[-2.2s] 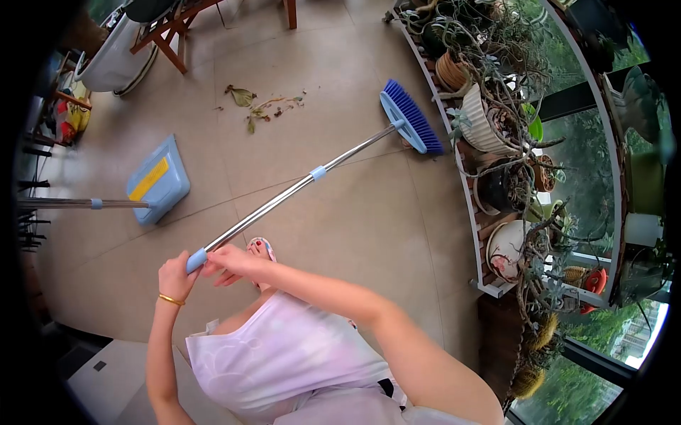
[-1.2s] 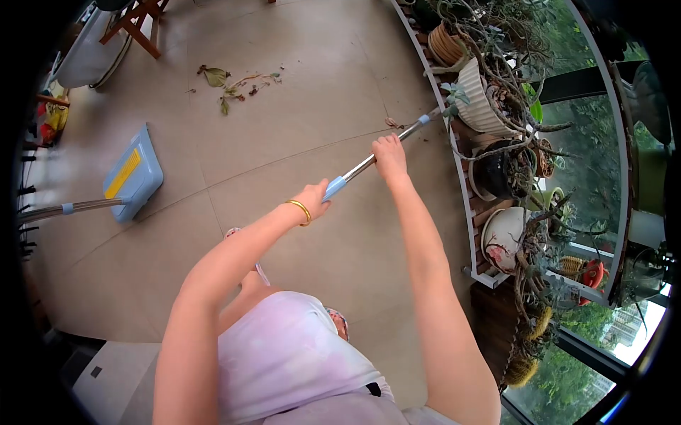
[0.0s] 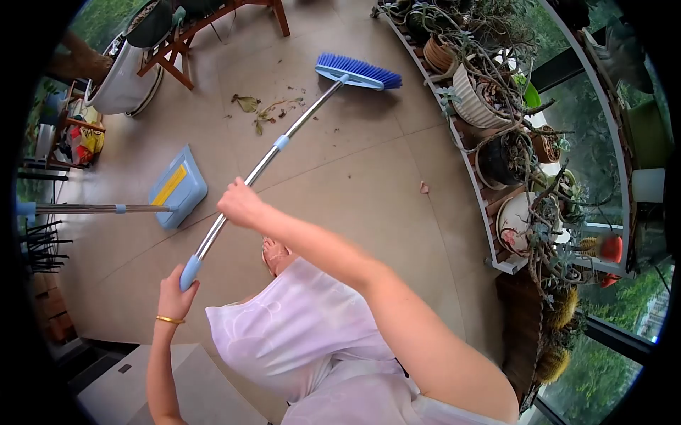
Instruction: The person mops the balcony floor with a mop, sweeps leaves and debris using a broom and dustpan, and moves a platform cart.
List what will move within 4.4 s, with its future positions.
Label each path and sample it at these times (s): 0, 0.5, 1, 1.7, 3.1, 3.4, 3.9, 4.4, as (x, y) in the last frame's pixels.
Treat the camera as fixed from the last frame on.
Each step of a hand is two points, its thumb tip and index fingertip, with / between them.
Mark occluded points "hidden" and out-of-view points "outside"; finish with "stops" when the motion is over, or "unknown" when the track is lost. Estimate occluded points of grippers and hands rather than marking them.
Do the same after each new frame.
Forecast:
blue broom with metal handle: (289, 134) (380, 76) (361, 167) (350, 100) (400, 201) (320, 181) (381, 192) (441, 221)
left hand: (196, 284)/(188, 280) (373, 183)/(363, 170) (250, 270)/(246, 258) (307, 225)/(302, 228) (269, 197)/(257, 189) (157, 210)/(145, 203) (242, 259)/(230, 252) (333, 242)/(323, 233)
right hand: (231, 212)/(234, 214) (375, 130)/(370, 124) (293, 223)/(294, 219) (323, 166)/(321, 165) (318, 196)/(328, 190) (221, 199)/(227, 188) (301, 223)/(303, 222) (386, 226)/(386, 226)

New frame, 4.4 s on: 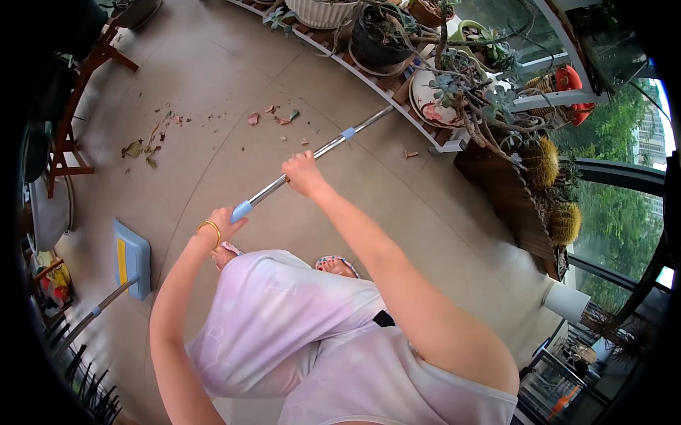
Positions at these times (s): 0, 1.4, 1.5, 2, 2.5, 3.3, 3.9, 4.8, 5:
blue broom with metal handle: (343, 137) (266, 205) (292, 221) (258, 177) (53, 166) (577, 355) (514, 267) (69, 254) (37, 243)
left hand: (245, 221)/(235, 218) (105, 298)/(97, 297) (108, 293)/(99, 291) (71, 242)/(70, 239) unknown
right hand: (290, 175)/(290, 174) (166, 260)/(164, 256) (183, 262)/(181, 257) (168, 216)/(171, 212) (45, 275)/(42, 270) (536, 407)/outside (484, 303)/(483, 317) (82, 273)/(73, 295) (56, 288)/(56, 309)

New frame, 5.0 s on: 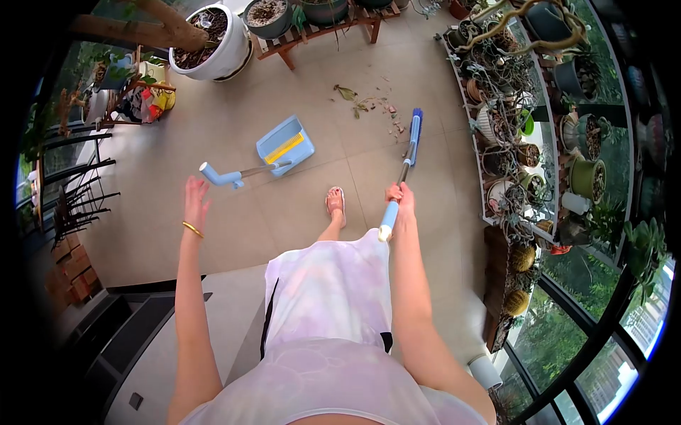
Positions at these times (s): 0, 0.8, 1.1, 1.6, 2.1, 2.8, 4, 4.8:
blue broom with metal handle: (408, 161) (360, 53) (369, 71) (423, 114) (440, 113) (379, 166) (393, 198) (379, 232)
blue long-handled dustpan with yellow comb: (284, 149) (290, 156) (297, 165) (314, 170) (331, 154) (330, 148) (337, 156) (324, 175)
left hand: (192, 182)/(193, 176) (231, 173)/(231, 180) (253, 174)/(249, 179) (287, 171)/(283, 172) (330, 143)/(331, 141) (338, 122)/(339, 118) (329, 174)/(332, 171) (308, 222)/(309, 220)
right hand: (402, 181)/(398, 186) (383, 80)/(384, 79) (402, 106)/(405, 101) (471, 152)/(472, 144) (472, 165)/(470, 161) (408, 219)/(408, 225) (416, 270)/(410, 267) (406, 284)/(404, 288)

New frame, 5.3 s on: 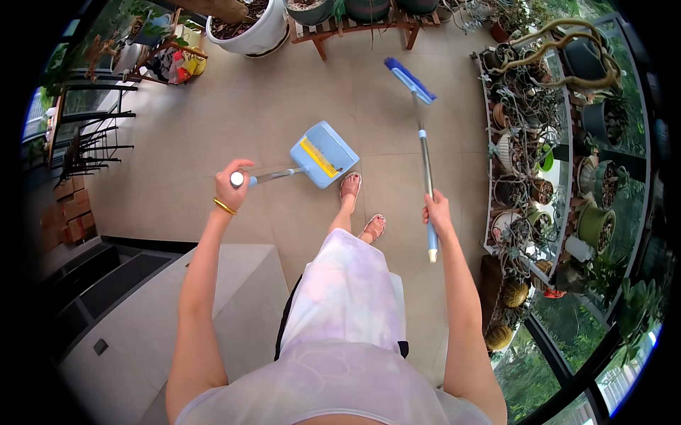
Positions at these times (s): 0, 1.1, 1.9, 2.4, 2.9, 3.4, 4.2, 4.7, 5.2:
blue broom with metal handle: (422, 135) (348, 153) (486, 158) (470, 169) (442, 252) (431, 339) (404, 340) (421, 344) (425, 265)
blue long-handled dustpan with yellow comb: (321, 155) (319, 104) (424, 155) (466, 152) (467, 193) (456, 294) (448, 340) (435, 312) (361, 229)
left hand: (245, 172)/(250, 165) (251, 128)/(255, 125) (346, 120)/(351, 120) (415, 119)/(420, 120) (432, 145)/(436, 148) (454, 270)/(455, 272) (447, 326)/(449, 328) (386, 313)/(389, 315) (285, 234)/(289, 235)
right hand: (425, 195)/(424, 199) (367, 234)/(361, 236) (467, 204)/(469, 206) (450, 206)/(448, 209) (406, 315)/(401, 315) (387, 354)/(385, 355) (360, 368)/(356, 367) (380, 374)/(378, 375) (401, 312)/(401, 316)

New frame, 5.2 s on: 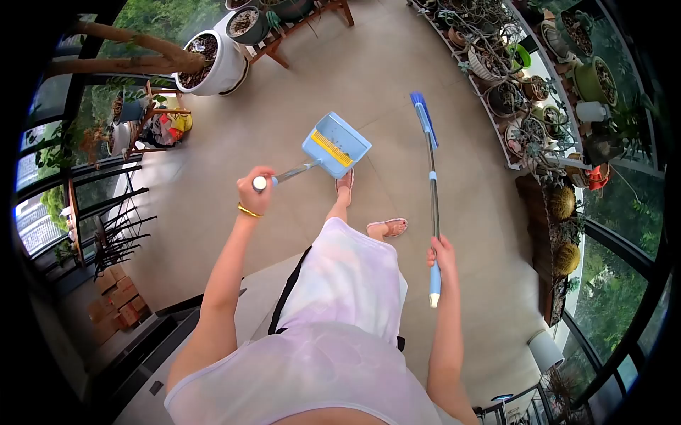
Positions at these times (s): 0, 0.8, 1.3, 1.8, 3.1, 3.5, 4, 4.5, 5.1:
blue broom with metal handle: (433, 175) (332, 147) (418, 236) (462, 349) (456, 422) outside outside outside outside
blue long-handled dustpan with yellow comb: (335, 146) (295, 87) (362, 145) (506, 294) outside outside outside outside outside
left hand: (269, 175)/(271, 173) (253, 103)/(255, 101) (322, 150)/(325, 147) (510, 266)/(513, 269) outside/(523, 424) outside outside outside outside
right hand: (433, 237)/(434, 242) (358, 218)/(355, 217) (391, 312)/(392, 314) (425, 361)/(422, 365) outside outside outside outside outside

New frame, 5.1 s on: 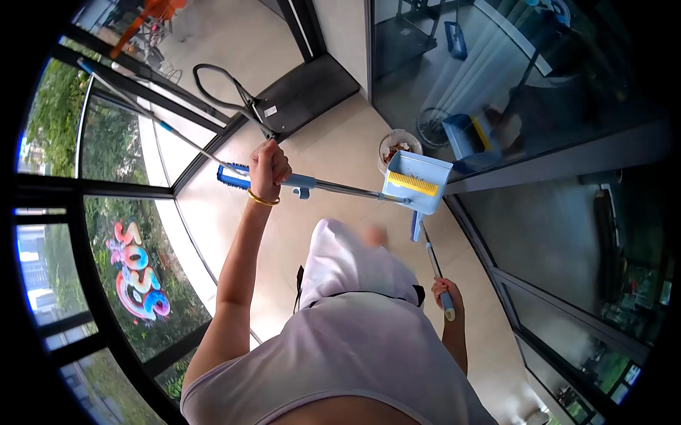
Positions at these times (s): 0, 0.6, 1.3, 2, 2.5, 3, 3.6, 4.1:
blue broom with metal handle: (429, 245) (367, 210) (343, 195) (344, 188) (333, 185) (335, 183) (339, 207) (336, 226)
blue long-handled dustpan with yellow comb: (415, 183) (388, 127) (399, 134) (395, 125) (395, 118) (394, 124) (327, 105) (217, 176)
left hand: (270, 141)/(270, 163) (264, 77)/(263, 87) (241, 134)/(240, 143) (245, 167)/(246, 173) (241, 192)/(242, 198) (250, 196)/(250, 200) (180, 151)/(182, 158) (174, 184)/(174, 195)
right hand: (440, 277)/(440, 280) (363, 250)/(361, 252) (337, 237)/(332, 230) (338, 231)/(334, 229) (330, 228)/(329, 228) (331, 225)/(333, 227) (343, 245)/(344, 249) (347, 253)/(349, 256)

